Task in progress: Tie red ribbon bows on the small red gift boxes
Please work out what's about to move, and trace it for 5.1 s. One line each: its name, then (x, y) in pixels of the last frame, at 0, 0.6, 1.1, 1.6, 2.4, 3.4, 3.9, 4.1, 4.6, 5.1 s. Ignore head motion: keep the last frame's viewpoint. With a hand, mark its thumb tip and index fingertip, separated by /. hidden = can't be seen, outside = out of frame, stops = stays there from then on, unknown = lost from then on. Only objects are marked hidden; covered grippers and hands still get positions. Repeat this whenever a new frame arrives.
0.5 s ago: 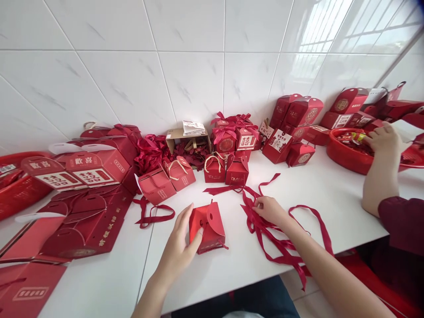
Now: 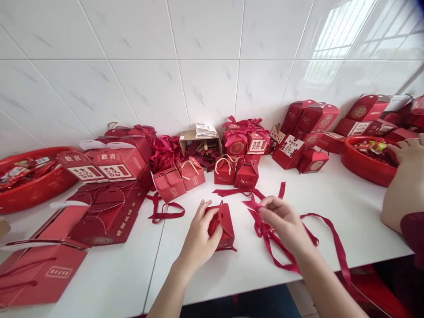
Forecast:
small red gift box with petal flaps: (221, 226) (226, 233) (225, 233) (226, 234) (226, 233) (220, 234) (222, 239) (222, 239) (226, 232) (227, 234)
red satin ribbon: (260, 216) (242, 222) (239, 222) (236, 220) (236, 217) (224, 215) (218, 226) (217, 228) (195, 227) (233, 224)
left hand: (220, 223)/(224, 210) (224, 229)/(231, 217) (222, 226)/(227, 223) (223, 226)/(229, 220) (222, 222)/(226, 224) (202, 230)/(199, 222) (198, 231)/(195, 225) (201, 232)/(196, 225) (176, 231)/(175, 238) (215, 221)/(210, 221)
right hand: (262, 206)/(263, 209) (239, 220)/(249, 226) (236, 220)/(244, 225) (228, 219)/(239, 222) (233, 211)/(230, 201) (224, 205)/(225, 220) (214, 217)/(222, 232) (212, 219)/(217, 233) (239, 207)/(233, 203) (239, 221)/(242, 225)

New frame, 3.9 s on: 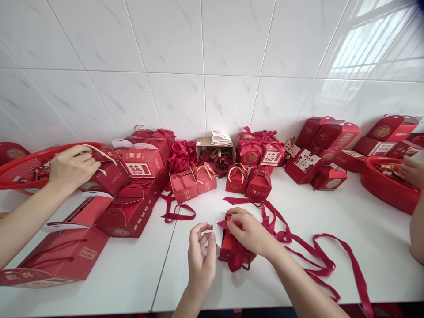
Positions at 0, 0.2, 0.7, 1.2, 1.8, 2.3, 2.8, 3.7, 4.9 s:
red satin ribbon: (232, 231) (231, 233) (208, 229) (246, 232) (241, 232) (241, 231) (242, 230) (255, 230) (257, 232)
left hand: (213, 233)/(209, 227) (216, 235)/(210, 227) (191, 230)/(188, 237) (229, 226)/(224, 225) (217, 229)/(211, 236) (212, 235)/(214, 234) (197, 222)/(194, 226) (240, 183)/(235, 178) (243, 184)/(242, 183)
right hand: (228, 222)/(236, 237) (227, 224)/(231, 238) (254, 215)/(248, 211) (253, 229)/(254, 234) (270, 229)/(268, 229) (283, 236)/(265, 236) (296, 233)/(295, 231) (289, 196)/(280, 192) (288, 180)/(283, 191)

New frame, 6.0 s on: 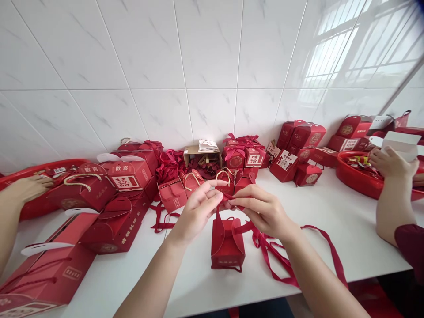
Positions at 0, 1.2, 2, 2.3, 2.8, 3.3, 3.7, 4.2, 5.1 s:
red satin ribbon: (229, 208) (227, 233) (227, 235) (233, 233) (235, 224) (229, 228) (227, 229) (224, 230) (229, 222)
left hand: (221, 191)/(227, 184) (220, 233)/(215, 227) (220, 238)/(205, 244) (232, 243)/(226, 231) (230, 226)/(231, 221) (214, 231)/(214, 223) (216, 237)/(210, 246) (205, 226)/(209, 226) (226, 209)/(224, 197)
right hand: (243, 206)/(228, 205) (237, 240)/(234, 225) (248, 233)/(253, 240) (257, 232)/(258, 242) (246, 230)/(245, 232) (233, 225)/(230, 231) (232, 229)/(229, 232) (229, 227)/(230, 230) (228, 230)/(227, 241)

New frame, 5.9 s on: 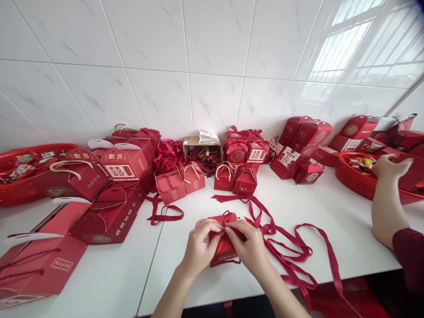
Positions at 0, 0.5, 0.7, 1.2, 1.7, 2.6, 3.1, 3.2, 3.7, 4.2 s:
small red gift box with petal flaps: (224, 240) (224, 243) (225, 244) (222, 243) (221, 247) (219, 247) (222, 249) (222, 247) stops
red satin ribbon: (225, 226) (224, 230) (225, 228) (226, 231) (224, 243) (222, 247) stops
left hand: (217, 232)/(220, 236) (218, 230)/(222, 234) (219, 226)/(219, 222) (219, 230)/(222, 232) (218, 232)/(222, 234) (211, 228)/(217, 233) (214, 241)/(217, 240) (216, 240)/(217, 242) (218, 244)/(211, 241) (219, 229)/(207, 239)
right hand: (226, 230)/(223, 228) (226, 232)/(226, 243) (228, 229)/(226, 244) (233, 232)/(227, 235) (244, 261)/(235, 250) (236, 239)/(215, 246) (236, 241)/(215, 249) (238, 240)/(216, 248) (238, 242)/(216, 251) (232, 243)/(216, 247)

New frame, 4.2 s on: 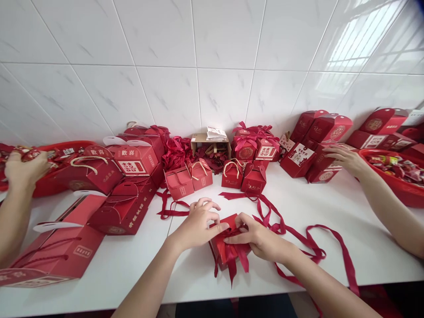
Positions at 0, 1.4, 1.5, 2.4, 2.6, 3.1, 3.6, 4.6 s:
left hand: (227, 226)/(215, 235) (235, 227)/(230, 236) (236, 227)/(231, 235) (232, 225)/(232, 232) (235, 228)/(235, 230) (236, 230)/(228, 244) (236, 232)/(235, 239) (235, 235)/(232, 242)
right hand: (241, 240)/(224, 243) (240, 227)/(236, 221) (240, 225)/(236, 221) (249, 224)/(250, 221) (246, 228)/(247, 218) (244, 226)/(251, 231) (247, 227)/(254, 233) (244, 229)/(242, 233)

